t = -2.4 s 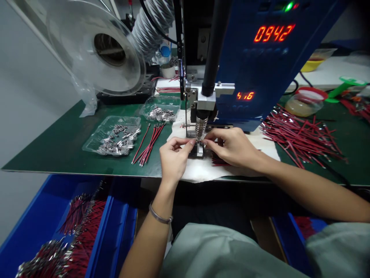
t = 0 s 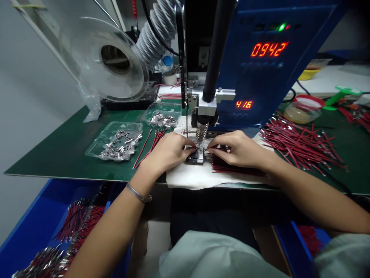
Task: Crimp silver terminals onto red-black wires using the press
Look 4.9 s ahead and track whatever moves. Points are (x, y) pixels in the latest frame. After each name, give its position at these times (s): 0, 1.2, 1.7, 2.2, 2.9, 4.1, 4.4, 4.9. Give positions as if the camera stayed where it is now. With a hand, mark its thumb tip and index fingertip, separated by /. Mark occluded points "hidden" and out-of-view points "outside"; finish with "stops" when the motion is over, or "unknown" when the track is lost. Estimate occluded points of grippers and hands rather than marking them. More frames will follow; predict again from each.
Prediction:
red-black wire: (215, 149) (269, 143) (262, 154) (278, 141) (218, 150) (215, 145) stops
silver terminal: (197, 148) (169, 119) hidden hidden hidden hidden hidden hidden
left hand: (193, 150)/(199, 148) (168, 120)/(167, 119) (152, 111)/(146, 109) (118, 139)/(109, 139) (126, 148)/(123, 146) (195, 142)/(191, 141) (195, 142)/(193, 143) (195, 146)/(195, 144)
right hand: (213, 151)/(208, 152) (267, 146)/(260, 143) (260, 155)/(252, 153) (282, 144)/(276, 140) (223, 152)/(219, 154) (211, 147)/(210, 147) stops

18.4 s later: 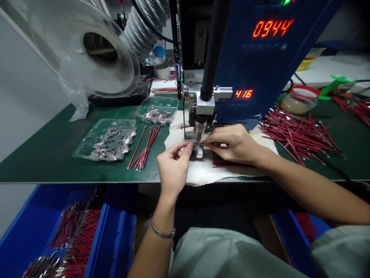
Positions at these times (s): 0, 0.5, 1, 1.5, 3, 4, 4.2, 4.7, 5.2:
red-black wire: (213, 144) (214, 144) (215, 147) (202, 163) hidden hidden hidden hidden hidden
silver terminal: (195, 144) (195, 143) (197, 146) (181, 157) hidden hidden hidden hidden hidden
silver terminal: hidden hidden hidden hidden hidden (170, 135) (187, 137) (196, 141) (195, 141)
left hand: (193, 145)/(191, 146) (193, 145)/(192, 146) (188, 151)/(186, 150) (204, 174)/(206, 176) (115, 138)/(108, 134) (167, 135)/(168, 132) (186, 137)/(183, 134) (194, 141)/(193, 140) (194, 141)/(193, 140)
right hand: (209, 145)/(205, 147) (209, 145)/(205, 147) (213, 149)/(207, 150) (200, 167)/(195, 161) (222, 144)/(218, 146) (207, 143)/(203, 144) stops

